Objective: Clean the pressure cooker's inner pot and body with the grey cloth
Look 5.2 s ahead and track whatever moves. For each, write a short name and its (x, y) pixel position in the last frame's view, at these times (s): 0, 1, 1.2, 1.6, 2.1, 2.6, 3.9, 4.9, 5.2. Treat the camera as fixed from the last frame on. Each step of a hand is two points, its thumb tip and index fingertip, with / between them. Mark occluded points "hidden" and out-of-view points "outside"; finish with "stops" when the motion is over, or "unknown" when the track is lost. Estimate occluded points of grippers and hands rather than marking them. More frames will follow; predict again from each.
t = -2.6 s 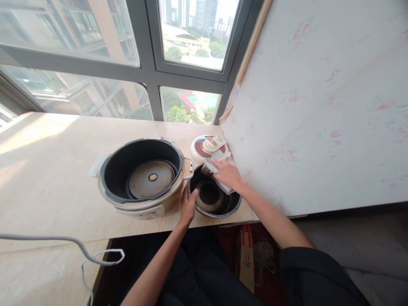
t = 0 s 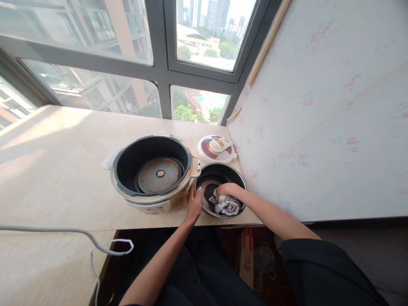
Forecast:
grey cloth: hidden (213, 184) (214, 184) (217, 200) (210, 199) (208, 195) (209, 196) (236, 192) (229, 175)

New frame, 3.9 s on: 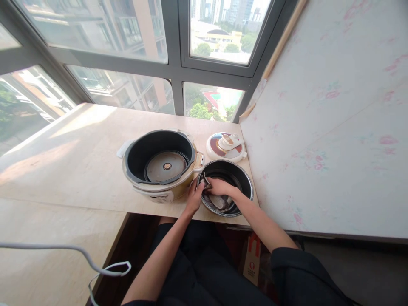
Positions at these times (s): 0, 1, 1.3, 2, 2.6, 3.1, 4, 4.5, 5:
grey cloth: (212, 192) (239, 190) (234, 173) (212, 167) (232, 169) (242, 185) (219, 186) (211, 194) (228, 193)
right hand: (206, 192)/(206, 184) (246, 188)/(238, 191) (237, 171)/(235, 168) (210, 172)/(212, 160) (233, 164)/(238, 153) (247, 179)/(254, 173) (214, 186)/(211, 174) (213, 199)/(204, 195) (226, 197)/(219, 197)

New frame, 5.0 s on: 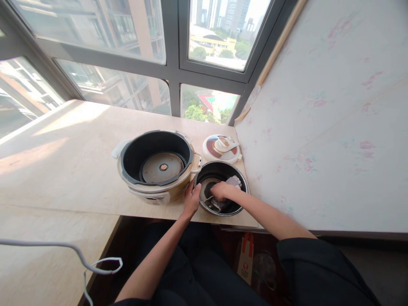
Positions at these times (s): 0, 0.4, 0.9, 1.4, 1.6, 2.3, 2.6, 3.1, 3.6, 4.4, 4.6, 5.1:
grey cloth: (224, 194) (221, 185) (219, 188) (219, 198) (217, 205) (222, 190) (227, 195) (220, 202) (212, 195) (220, 204) (229, 204) (239, 176)
right hand: (222, 199)/(216, 198) (212, 187)/(208, 184) (215, 181)/(215, 174) (212, 194)/(211, 186) (205, 202)/(202, 193) (215, 179)/(215, 175) (220, 186)/(219, 181) (206, 202)/(205, 197) (199, 180)/(198, 179) (210, 202)/(205, 194) (224, 206)/(217, 199) (223, 180)/(221, 181)

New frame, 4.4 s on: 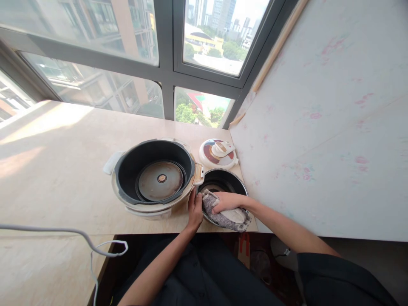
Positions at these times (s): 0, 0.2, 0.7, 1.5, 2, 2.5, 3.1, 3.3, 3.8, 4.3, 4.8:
grey cloth: (224, 214) (232, 213) (240, 183) (216, 189) (226, 198) (223, 209) (215, 209) (212, 202) (228, 204) (224, 191) (231, 186)
right hand: (214, 214)/(208, 205) (228, 216)/(219, 209) (224, 188)/(222, 188) (202, 198)/(199, 196) (219, 188)/(216, 183) (218, 205)/(221, 200) (200, 200)/(200, 196) (205, 193)/(205, 186) (220, 193)/(220, 188) (225, 183)/(231, 175) (231, 181)/(238, 176)

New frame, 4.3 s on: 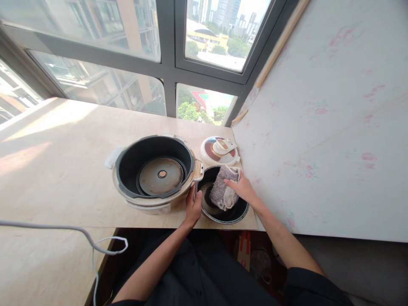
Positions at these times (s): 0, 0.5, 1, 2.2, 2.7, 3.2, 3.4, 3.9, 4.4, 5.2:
grey cloth: (224, 188) (231, 183) (209, 180) (238, 192) (223, 188) (212, 195) (213, 196) (218, 188) (217, 194) (221, 208)
right hand: (226, 180)/(231, 172) (231, 178)/(238, 173) (206, 184)/(209, 176) (248, 191)/(236, 195) (232, 188)/(219, 184) (221, 201)/(214, 186) (222, 206)/(215, 187) (218, 190)/(222, 180) (216, 186)/(213, 179) (213, 204)/(213, 198)

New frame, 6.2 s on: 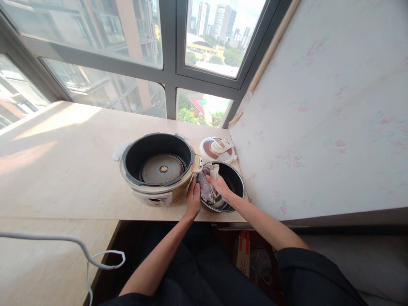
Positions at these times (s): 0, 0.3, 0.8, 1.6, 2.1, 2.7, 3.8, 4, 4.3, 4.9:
grey cloth: (208, 184) (211, 190) (222, 201) (215, 175) (214, 176) (221, 169) (247, 188) (246, 195) (250, 202) (261, 207)
left hand: (197, 184)/(196, 175) (196, 184)/(196, 175) (197, 184)/(196, 175) (197, 184)/(195, 174) (197, 185)/(196, 175) (198, 185)/(195, 175) (197, 185)/(195, 175) (197, 185)/(195, 175) (200, 188)/(194, 177) (226, 215)/(220, 213)
right hand: (206, 176)/(206, 173) (206, 190)/(204, 184) (231, 198)/(221, 200) (205, 185)/(206, 187) (202, 181)/(203, 182) (225, 171)/(220, 163) (248, 183)/(250, 181) (247, 189)/(249, 188) (255, 195)/(254, 193) (268, 203)/(265, 200)

